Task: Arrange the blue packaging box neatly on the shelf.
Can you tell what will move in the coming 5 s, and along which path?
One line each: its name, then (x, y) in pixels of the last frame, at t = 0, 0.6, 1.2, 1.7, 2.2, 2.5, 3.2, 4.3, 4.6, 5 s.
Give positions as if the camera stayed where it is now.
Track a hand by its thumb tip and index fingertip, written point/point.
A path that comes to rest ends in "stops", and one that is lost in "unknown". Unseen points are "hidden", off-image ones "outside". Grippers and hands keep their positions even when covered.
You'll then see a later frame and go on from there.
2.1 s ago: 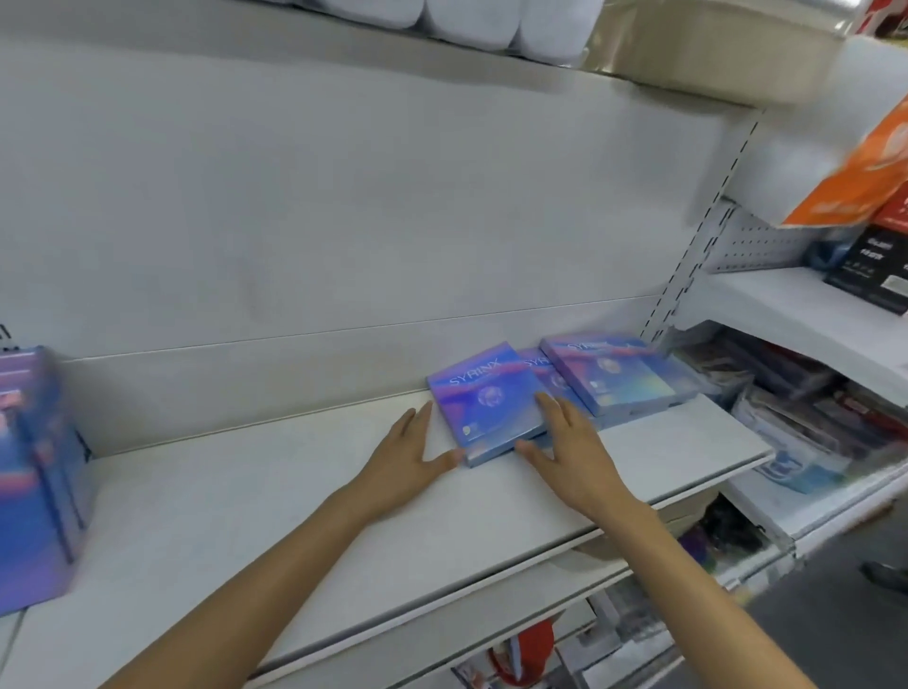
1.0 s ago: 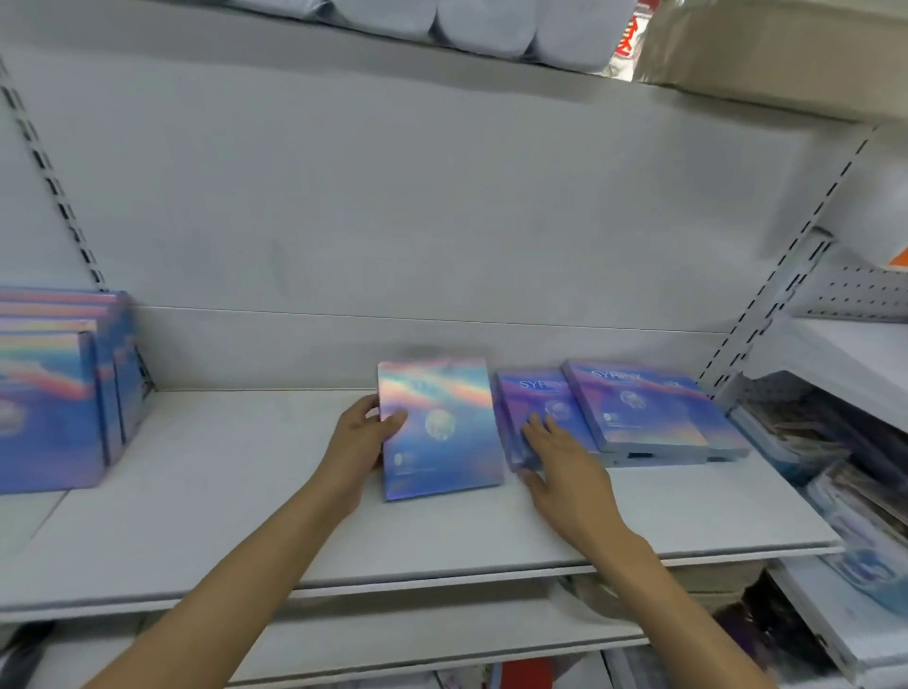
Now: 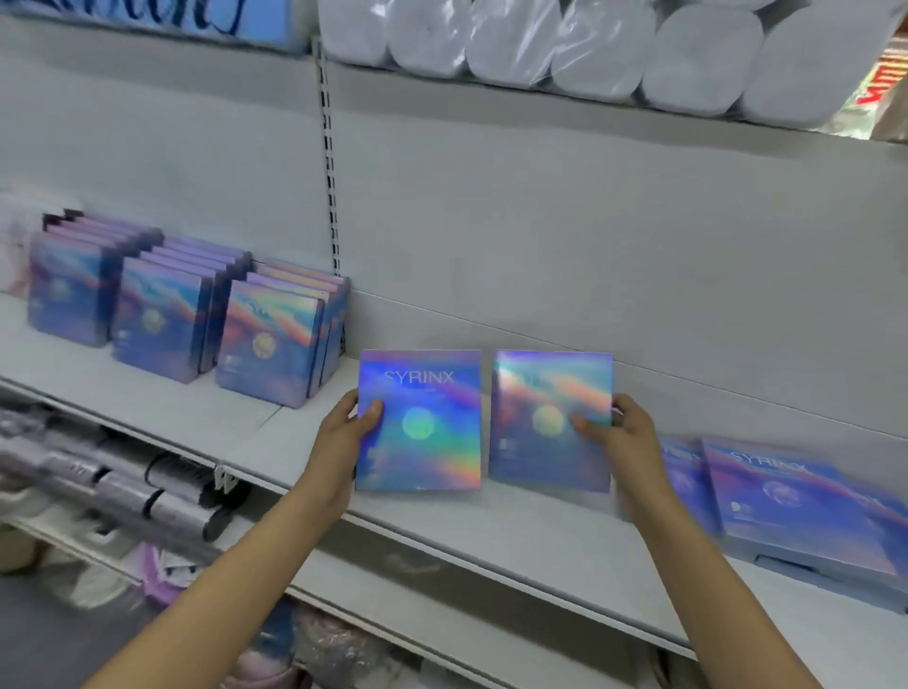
blue holographic SYRINX box: (418, 422) (195, 440) (42, 403) (89, 358) (138, 355) (135, 357) (151, 352) (244, 365) (246, 365) (251, 359)
blue holographic SYRINX box: (550, 420) (345, 411) (199, 387) (227, 348) (233, 348) (249, 351) (252, 300) stops
left hand: (382, 404)/(389, 396) (126, 430)/(144, 419) outside (12, 324)/(62, 328) (87, 327)/(105, 320) (90, 327)/(105, 318) (111, 324)/(115, 314) (118, 335)/(99, 291) (115, 333)/(102, 288) (121, 339)/(140, 319)
right hand: (571, 422)/(580, 410) (361, 408)/(376, 389) (212, 389)/(226, 373) (240, 350)/(256, 340) (249, 353)/(273, 341) (261, 353)/(298, 335) (184, 350)/(221, 334) (248, 366)/(276, 343) (249, 365)/(272, 349) (227, 392)/(247, 354)

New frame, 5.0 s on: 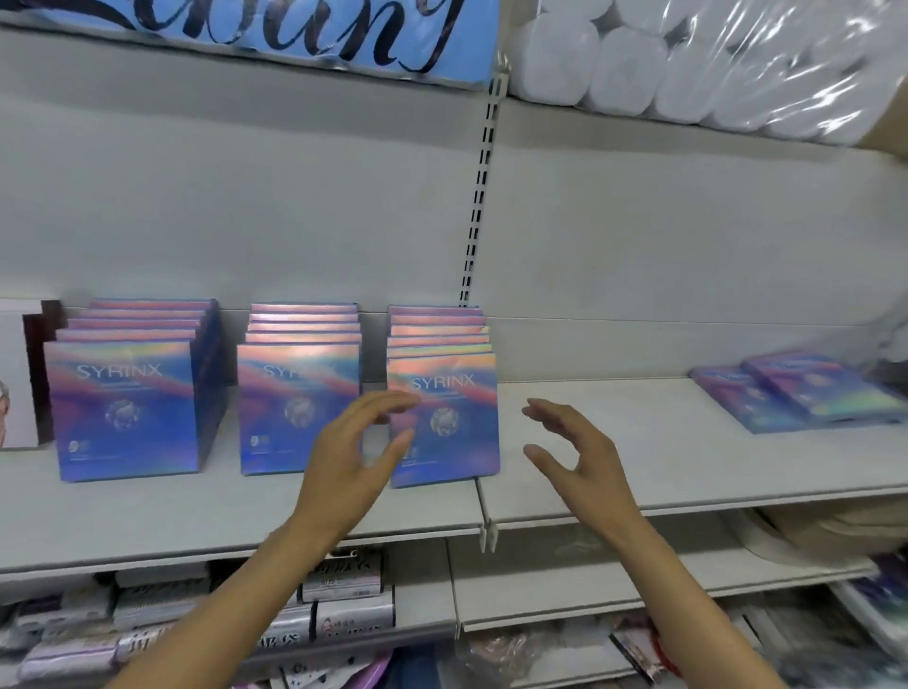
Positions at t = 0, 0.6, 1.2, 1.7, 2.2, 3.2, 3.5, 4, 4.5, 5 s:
blue holographic SYRINX box: (823, 385) (823, 385) (823, 385) (806, 385) (779, 388) (749, 435) (697, 434) (501, 507) (355, 443) (312, 425)
blue holographic SYRINX box: (745, 398) (745, 398) (745, 398) (746, 400) (763, 431) (663, 452) (572, 476) (318, 581) (169, 513) (130, 436)
left hand: (409, 431)/(416, 404) (716, 471)/(718, 437) (798, 447)/(791, 419) (808, 397)/(737, 380) (759, 387)/(756, 380) (686, 451)/(681, 444) (575, 486)/(579, 476) (257, 616)/(269, 595) (88, 526)/(104, 510) (54, 428)/(65, 418)
right hand: (528, 446)/(531, 403) (756, 490)/(753, 450) (852, 456)/(841, 429) (819, 396)/(849, 388) (802, 394)/(796, 392) (798, 434)/(772, 416) (734, 433)/(737, 416) (538, 511)/(550, 490) (371, 440)/(383, 409) (319, 420)/(334, 399)

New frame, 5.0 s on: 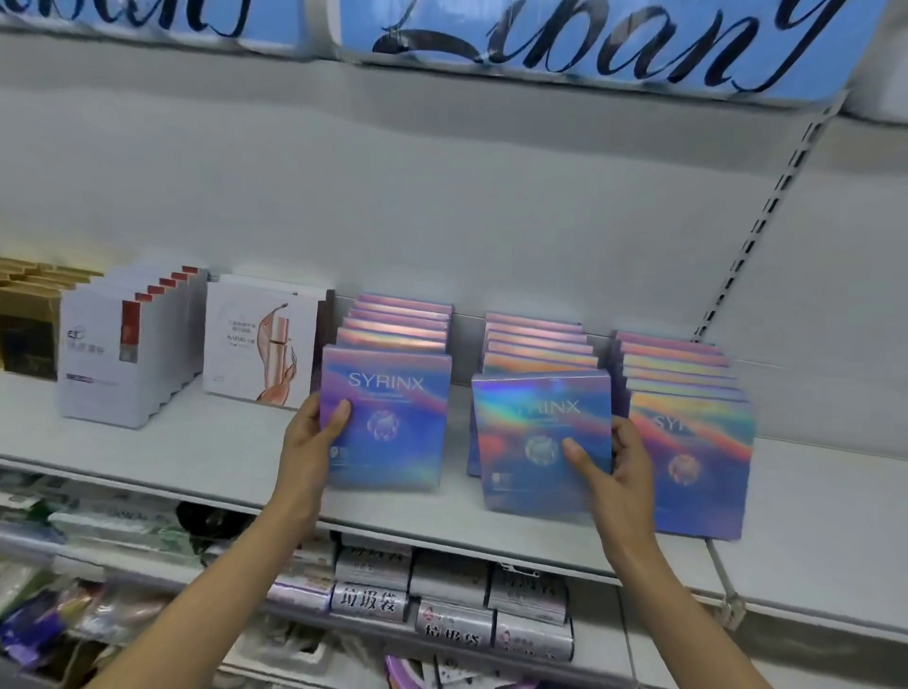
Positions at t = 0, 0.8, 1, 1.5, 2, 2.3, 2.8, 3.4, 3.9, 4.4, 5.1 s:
blue holographic SYRINX box: (542, 443) (546, 469) (546, 473) (528, 445) (528, 440) (533, 437) stops
blue holographic SYRINX box: (383, 419) (381, 407) (382, 408) (381, 408) (382, 407) (381, 408) (384, 399) stops
left hand: (348, 405)/(353, 397) (369, 412)/(349, 372) (366, 411)/(350, 371) (364, 410)/(349, 373) (365, 410)/(349, 375) (369, 411)/(330, 368) (492, 508)/(505, 465) (863, 672)/(870, 606) outside outside outside
right hand: (566, 443)/(581, 425) (571, 477)/(587, 468) (570, 479)/(588, 467) (554, 450)/(569, 433) (556, 442)/(590, 413) (556, 438)/(584, 421) (599, 528)/(611, 484) outside outside outside outside

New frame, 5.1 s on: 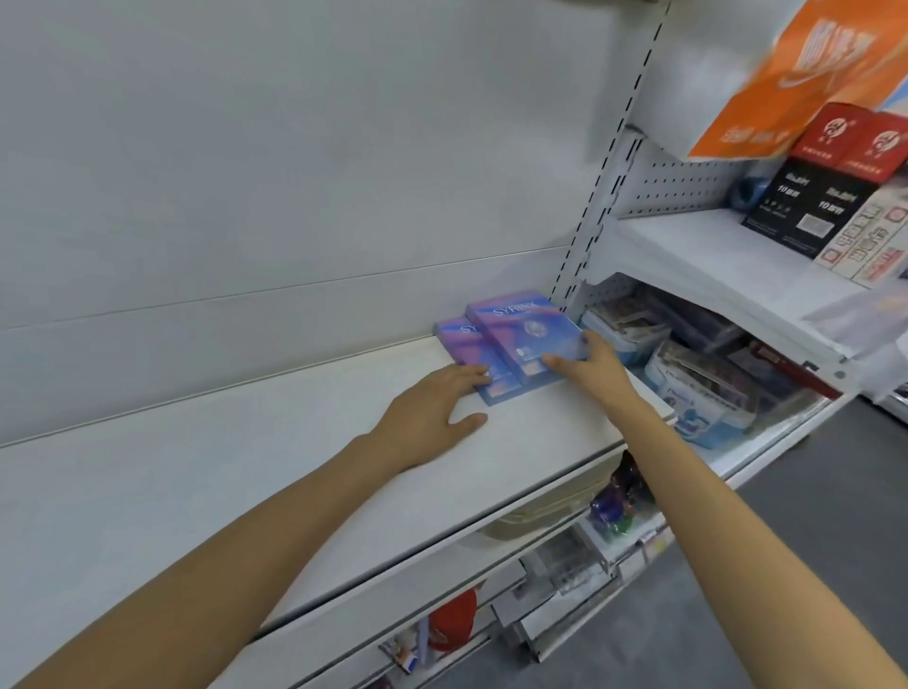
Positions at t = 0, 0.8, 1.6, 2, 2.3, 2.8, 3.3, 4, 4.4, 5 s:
blue holographic SYRINX box: (531, 332) (431, 413) (326, 500) (18, 660) outside hidden hidden hidden hidden hidden
blue holographic SYRINX box: (475, 355) (440, 461) (246, 575) outside hidden hidden hidden hidden hidden hidden
left hand: (482, 414)/(486, 377) (382, 424)/(368, 408) (241, 593)/(274, 555) outside unknown
right hand: (540, 354)/(573, 333) (472, 405)/(497, 378) (349, 524)/(357, 513) outside/(61, 631) outside unknown

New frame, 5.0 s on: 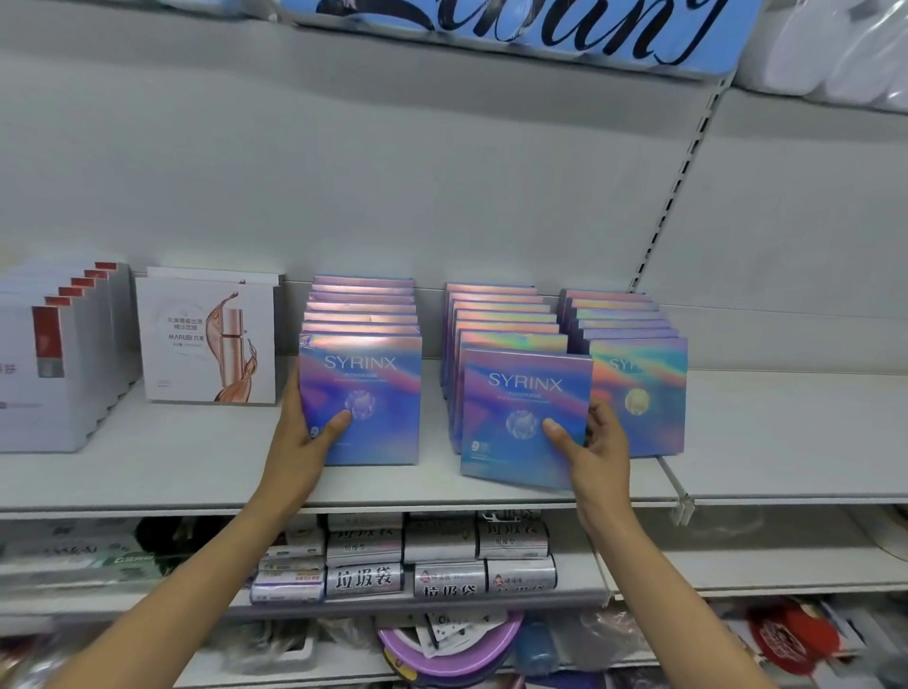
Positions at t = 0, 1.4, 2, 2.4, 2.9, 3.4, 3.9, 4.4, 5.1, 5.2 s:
left hand: (348, 411)/(319, 358) (179, 463)/(173, 403) outside outside outside outside outside outside outside outside
right hand: (546, 424)/(562, 404) (277, 472)/(287, 420) outside/(1, 414) outside outside outside outside outside outside outside

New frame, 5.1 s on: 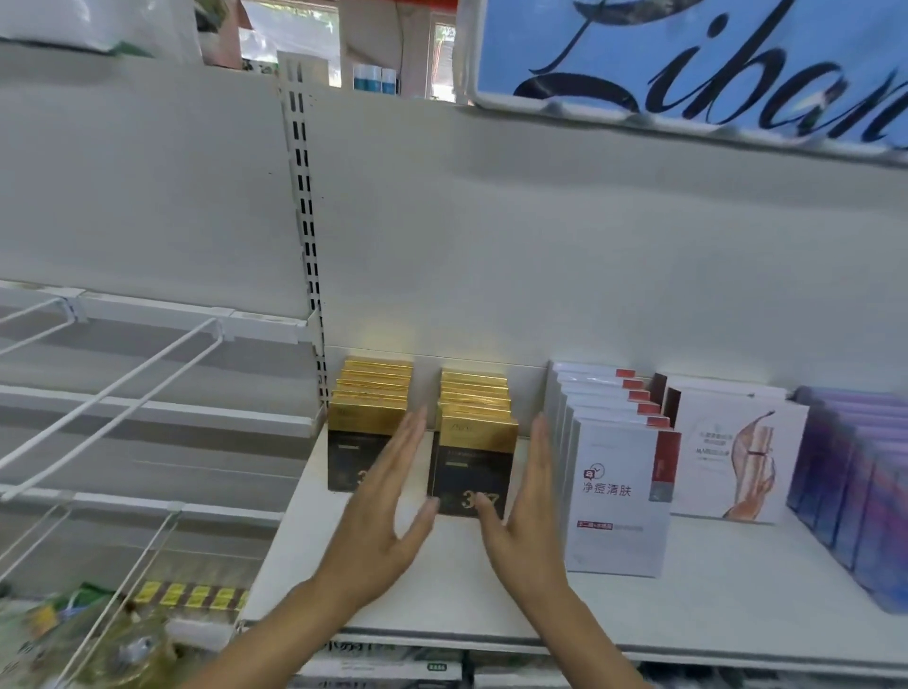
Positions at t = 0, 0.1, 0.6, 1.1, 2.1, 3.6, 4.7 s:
row of white and red boxes: (616, 483) (616, 483) (616, 483) (616, 483) (604, 444) (597, 452) (597, 452)
left hand: (444, 493)/(421, 416) (487, 496)/(425, 410) (474, 438)/(448, 397) (482, 455)/(444, 384) (628, 453)/(561, 411) (692, 451)/(645, 407) (479, 469)/(425, 417)
right hand: (475, 484)/(534, 420) (482, 487)/(533, 424) (472, 468)/(495, 415) (485, 469)/(528, 406) (617, 463)/(616, 424) (751, 457)/(767, 433) (481, 479)/(518, 429)

